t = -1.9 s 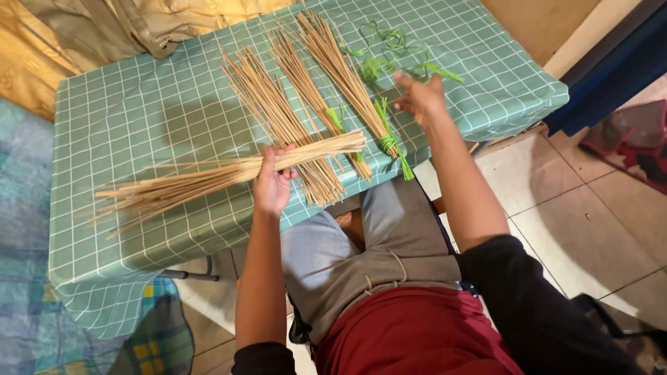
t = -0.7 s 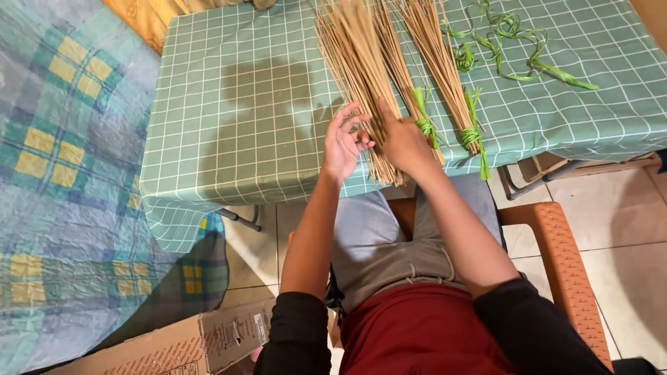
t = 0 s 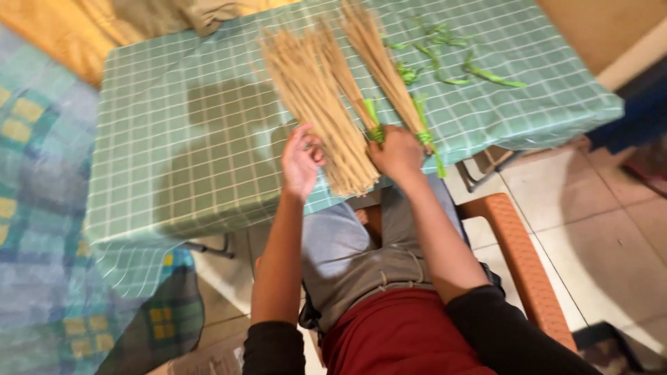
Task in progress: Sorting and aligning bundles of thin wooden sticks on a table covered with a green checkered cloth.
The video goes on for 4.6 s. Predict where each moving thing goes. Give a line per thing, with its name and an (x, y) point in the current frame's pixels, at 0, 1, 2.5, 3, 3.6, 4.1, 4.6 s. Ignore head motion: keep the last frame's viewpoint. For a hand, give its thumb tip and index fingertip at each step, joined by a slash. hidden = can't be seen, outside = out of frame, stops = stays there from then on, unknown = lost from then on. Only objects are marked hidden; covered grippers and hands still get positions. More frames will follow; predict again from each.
slim bundle of wooden sticks: (349, 89) (264, 136) (279, 148) (282, 149) stops
green plastic ribbon: (375, 129) (353, 157) (354, 138) (356, 136) (354, 143) (353, 148) (347, 135)
left hand: (297, 132)/(310, 125) (302, 131)/(319, 130) (305, 132)/(313, 135) (295, 134)/(308, 138) stops
right hand: (370, 143)/(387, 134) (360, 166)/(357, 150) (371, 135)/(368, 130) (458, 104)/(459, 100) (414, 125)/(413, 122) (387, 141)/(384, 133) (427, 112)/(425, 94)

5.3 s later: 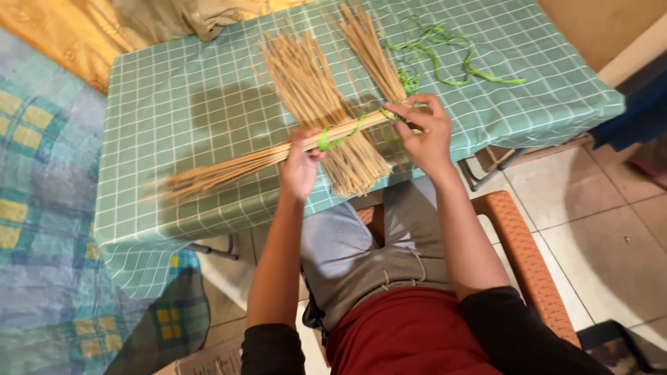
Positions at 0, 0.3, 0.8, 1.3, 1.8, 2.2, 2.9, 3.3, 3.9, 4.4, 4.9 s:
slim bundle of wooden sticks: (281, 152) (269, 154) (273, 152) (279, 153) (271, 156) (275, 155) (294, 87) (324, 105) hidden hidden hidden
green plastic ribbon: (356, 127) (398, 87) (370, 100) (372, 111) (481, 50) (470, 64) stops
green plastic ribbon: (423, 144) (423, 144) (423, 144) (423, 144) (423, 144) (423, 144) (423, 144) (423, 144) (423, 144) (420, 132) (436, 125)
left hand: (297, 135)/(308, 135) (282, 135)/(293, 135) (284, 128)/(293, 135) (285, 133)/(300, 138) (282, 134)/(298, 139) (299, 136)/(306, 143) (303, 131)/(310, 128) (303, 134)/(299, 130) (317, 119)/(305, 118) (319, 140)/(306, 126) (312, 145)/(308, 135)
right hand: (391, 120)/(391, 104) (492, 31)/(500, 22) (510, 38)/(519, 23) (394, 128)/(394, 97) (464, 68)/(470, 69) (405, 99)/(403, 83) (349, 146)/(351, 128) (353, 142)/(364, 122) (354, 136)/(356, 128) (407, 138)/(424, 130) (419, 124)/(423, 121)

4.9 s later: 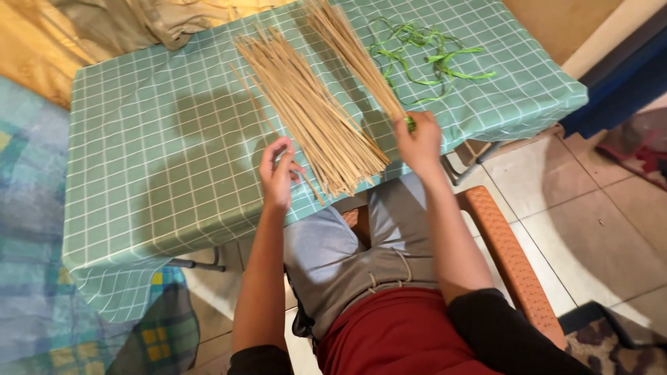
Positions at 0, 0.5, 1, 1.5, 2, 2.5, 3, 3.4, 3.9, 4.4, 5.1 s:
thick bundle of wooden sticks: (363, 68) (262, 155) (249, 168) (242, 170) (240, 170) (258, 171) (238, 173) (241, 172) (241, 171) (241, 173) (228, 170)
green plastic ribbon: (410, 123) (359, 155) (354, 136) (359, 142) (361, 132) (374, 109) (412, 84) (398, 84) (401, 85) (388, 73) (388, 73)
left hand: (289, 150)/(285, 140) (262, 145)/(282, 137) (277, 149)/(287, 145) (281, 148)/(293, 146) (271, 146)/(285, 146) (276, 149)/(293, 146) (260, 147)/(274, 148) (269, 148)/(281, 152) (268, 147)/(280, 149) (269, 147)/(282, 150) (283, 148)/(293, 150)
right hand: (395, 122)/(398, 119) (350, 161)/(348, 145) (358, 142)/(361, 124) (375, 140)/(374, 137) (385, 124)/(388, 119) (366, 130)/(388, 97) (416, 69)/(415, 63) (412, 88)/(431, 33) (427, 94)/(427, 94) (475, 41)/(473, 26) (318, 176)/(305, 147)

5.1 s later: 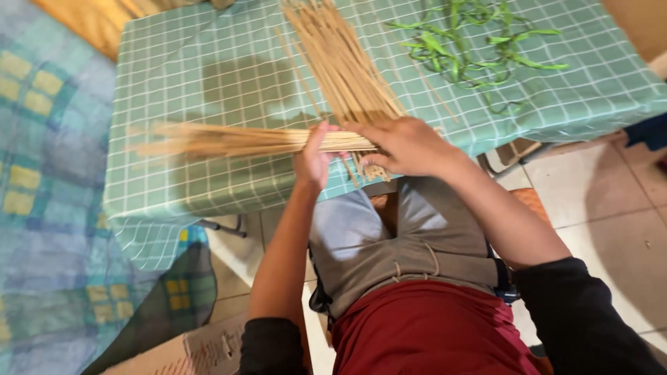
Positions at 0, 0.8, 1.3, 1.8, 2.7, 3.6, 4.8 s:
thick bundle of wooden sticks: (266, 141) (277, 84) (388, 51) (387, 68) hidden hidden hidden
small bunch of wooden sticks: hidden hidden hidden hidden hidden (296, 57) (328, 101)
left hand: (323, 124)/(332, 128) (324, 119)/(338, 119) (307, 109)/(319, 113) (321, 89)/(324, 96) (340, 87)/(335, 84) (336, 121)/(346, 119) (339, 123)/(344, 122)
right hand: (360, 158)/(350, 126) (369, 135)/(357, 112) (417, 104)/(423, 83) (394, 108)/(406, 92) (398, 117)/(406, 107) (389, 129)/(386, 130) (387, 147)/(390, 145)

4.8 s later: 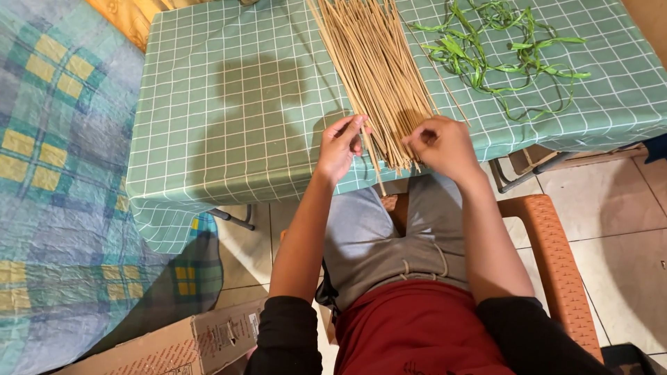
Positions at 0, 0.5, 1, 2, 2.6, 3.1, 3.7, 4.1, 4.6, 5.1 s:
small bunch of wooden sticks: (349, 94) (350, 96) (348, 95) (353, 94) (341, 81) (333, 90) (330, 87) (327, 85) (354, 77) (345, 76)
right hand: (406, 142)/(408, 139) (397, 200)/(393, 181) (383, 194)/(385, 180) (428, 118)/(426, 120) (373, 161)/(375, 158) (398, 187)/(397, 172) (388, 169)/(393, 157) (385, 166)/(380, 150) (373, 164)/(371, 149) (370, 157)/(366, 145)

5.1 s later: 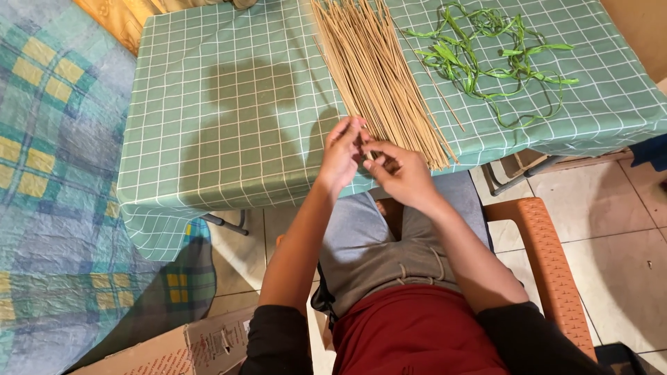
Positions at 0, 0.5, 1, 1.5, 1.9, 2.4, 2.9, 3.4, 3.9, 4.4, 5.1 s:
small bunch of wooden sticks: (342, 81) (346, 81) (351, 80) (351, 88) stops
right hand: (368, 162)/(364, 149) (400, 134)/(408, 138) (423, 116)/(421, 119) (365, 137)/(364, 143) (367, 144)/(365, 147) (373, 177)/(384, 168) (366, 173)/(378, 160) (409, 141)/(417, 141) (412, 141)/(418, 143) (433, 125)/(434, 126) (372, 152)/(375, 140)

